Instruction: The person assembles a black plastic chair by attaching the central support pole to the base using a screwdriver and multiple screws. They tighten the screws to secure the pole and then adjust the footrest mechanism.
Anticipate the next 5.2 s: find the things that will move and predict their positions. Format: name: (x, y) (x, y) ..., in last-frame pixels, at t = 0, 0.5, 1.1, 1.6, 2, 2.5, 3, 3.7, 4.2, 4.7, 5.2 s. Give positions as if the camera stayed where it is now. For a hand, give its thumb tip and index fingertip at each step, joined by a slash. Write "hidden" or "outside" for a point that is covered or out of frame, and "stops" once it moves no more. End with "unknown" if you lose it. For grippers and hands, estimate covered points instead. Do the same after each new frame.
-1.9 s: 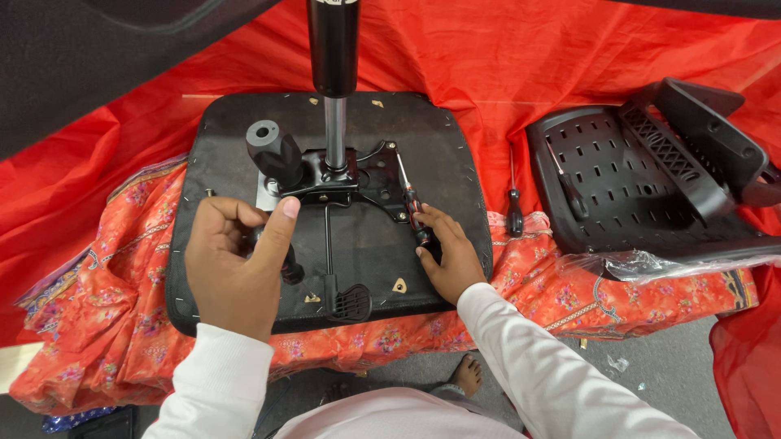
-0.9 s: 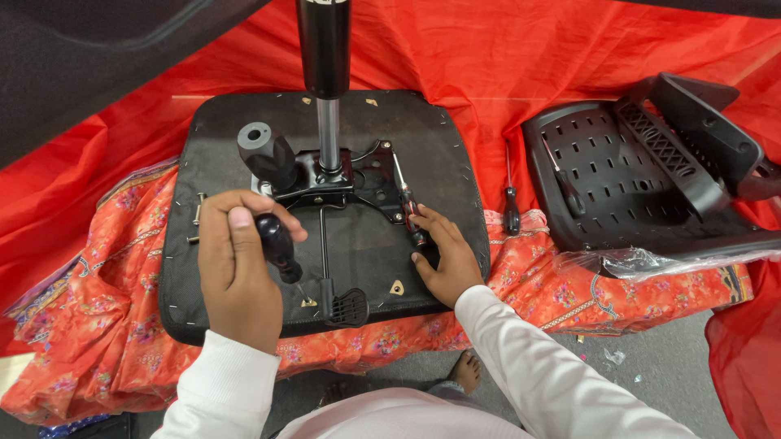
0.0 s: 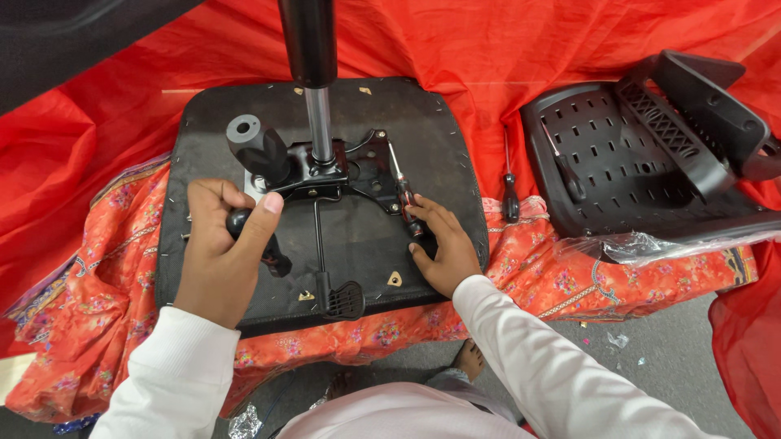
black-handled screwdriver: (269, 251) (276, 244) (300, 240) (269, 225) (278, 243) (281, 249) (282, 259) (284, 249) (284, 246) (277, 236) (276, 225)
left hand: (273, 202)/(244, 204) (256, 200)/(291, 199) (281, 204)/(301, 202) (297, 203)/(275, 200) (274, 196)/(260, 190) (254, 217)/(275, 213) (262, 204)/(278, 200) (275, 190)/(266, 192) (251, 190)/(282, 197) (306, 204)/(287, 198) (303, 203)/(282, 199)

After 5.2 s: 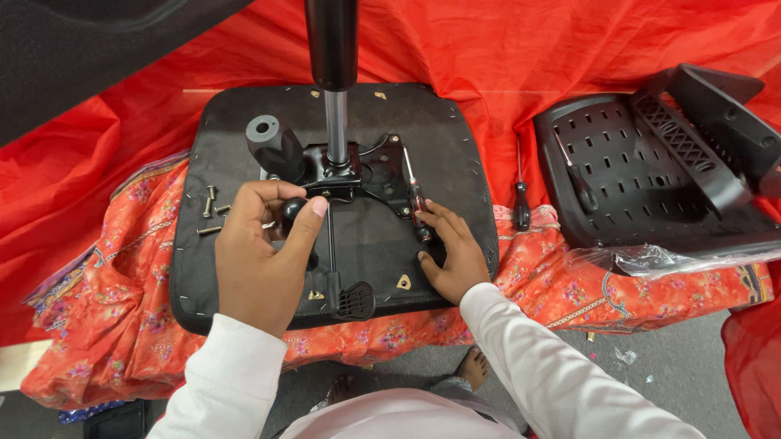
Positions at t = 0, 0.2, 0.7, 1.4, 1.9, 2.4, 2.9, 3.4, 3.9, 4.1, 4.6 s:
black-handled screwdriver: (294, 224) (293, 224) (296, 251) (301, 257) (303, 246) (279, 226) hidden hidden hidden hidden hidden
left hand: (321, 204)/(300, 199) (314, 206)/(309, 200) (285, 215)/(301, 212) (308, 199)/(306, 191) (283, 193)/(300, 182) (261, 228)/(280, 205) (308, 300)/(301, 288) (307, 286)/(302, 271) (305, 279)/(298, 258) (301, 282)/(296, 262) (297, 289)/(293, 271)
right hand: (424, 257)/(420, 214) (424, 257)/(420, 215) (425, 258)/(420, 215) (426, 255)/(420, 214) (352, 213)/(331, 173) (273, 231)/(283, 211) (225, 250)/(256, 234) (261, 262)/(266, 230) (232, 263)/(240, 239) (246, 274)/(234, 237) (247, 269)/(237, 225)

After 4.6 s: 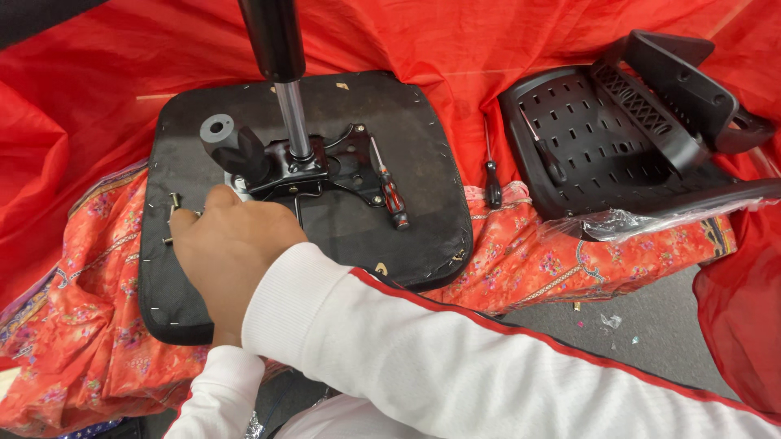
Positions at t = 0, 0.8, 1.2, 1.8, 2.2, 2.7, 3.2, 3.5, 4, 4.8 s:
left hand: (282, 290)/(277, 272) (288, 292)/(281, 279) (285, 299)/(279, 289) (295, 296)/(282, 283) (291, 294)/(287, 285) (300, 300)/(291, 289) (288, 291)/(286, 278) (290, 296)/(283, 280) stops
right hand: (224, 273)/(209, 229) (248, 277)/(235, 230) (233, 279)/(230, 231) (239, 275)/(227, 238) (246, 291)/(231, 250) (238, 279)/(229, 235) (242, 258)/(236, 240) (242, 271)/(231, 234) (241, 305)/(230, 275) unknown

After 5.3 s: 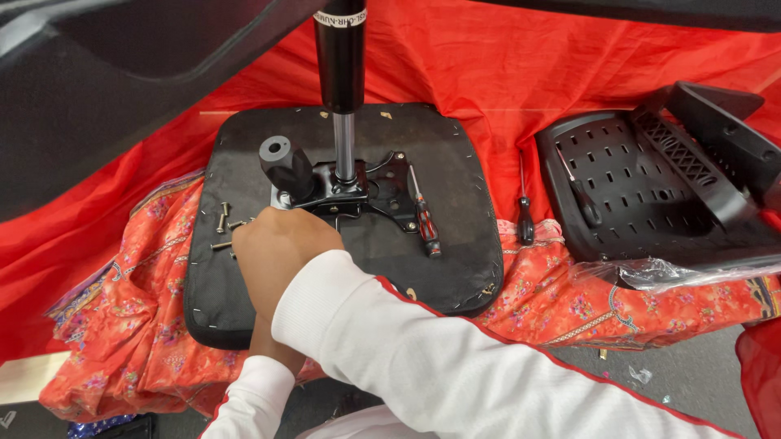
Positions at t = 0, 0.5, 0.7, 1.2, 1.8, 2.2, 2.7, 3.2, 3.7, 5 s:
left hand: (316, 309)/(315, 293) (316, 303)/(316, 286) (317, 307)/(309, 280) (322, 319)/(298, 282) (322, 318)/(299, 283) (319, 320)/(298, 283) (323, 317)/(299, 282) (324, 317)/(298, 279) (321, 317)/(299, 279) (248, 244)/(233, 243)

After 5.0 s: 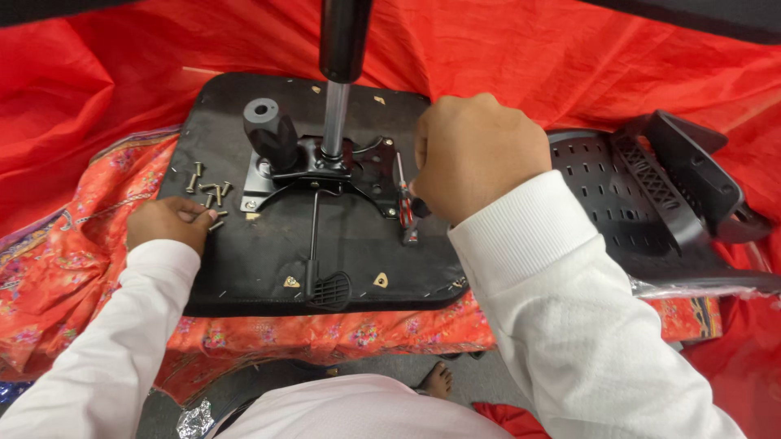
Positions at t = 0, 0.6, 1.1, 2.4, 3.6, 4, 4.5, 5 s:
black-handled screwdriver: (419, 207) (433, 231) (443, 249) (412, 233) (390, 244) (393, 240) (391, 239) (378, 256)
metal screw: (217, 215) (356, 230) (383, 271) (393, 270) (385, 276) (386, 274) hidden hidden
left hand: (214, 216)/(198, 214) (337, 240)/(336, 231) (368, 274)/(376, 268) (376, 280)/(381, 274) (372, 283)/(377, 276) (374, 281)/(379, 275) (382, 283)/(383, 276) (375, 283)/(382, 276)
right hand: (425, 187)/(431, 171) (434, 233)/(442, 213) (451, 236)/(460, 222) (415, 243)/(409, 220) (381, 225)/(402, 205) (393, 234)/(398, 204) (384, 230)/(402, 205) (384, 236)/(398, 206)

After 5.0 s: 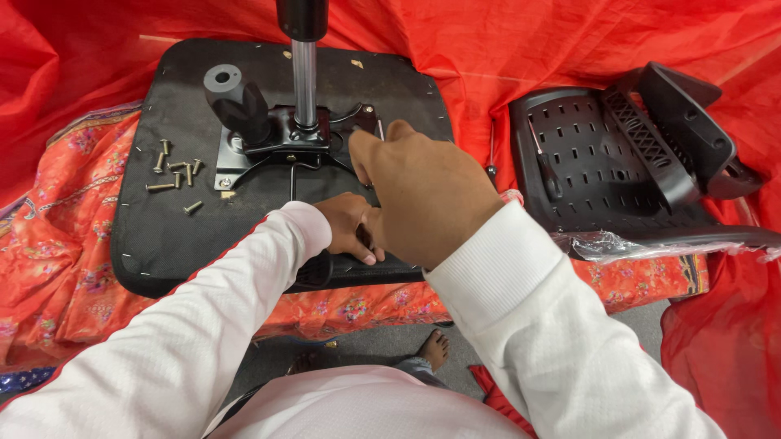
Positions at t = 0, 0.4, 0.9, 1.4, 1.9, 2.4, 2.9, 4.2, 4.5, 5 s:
right hand: (371, 213)/(385, 180) (362, 205)/(385, 175) (364, 194)/(390, 172) (353, 188)/(390, 177) (353, 204)/(390, 181) (345, 184)/(388, 172) (349, 200)/(386, 171) (344, 194)/(385, 179) (351, 191)/(373, 182) (355, 194)/(378, 175)

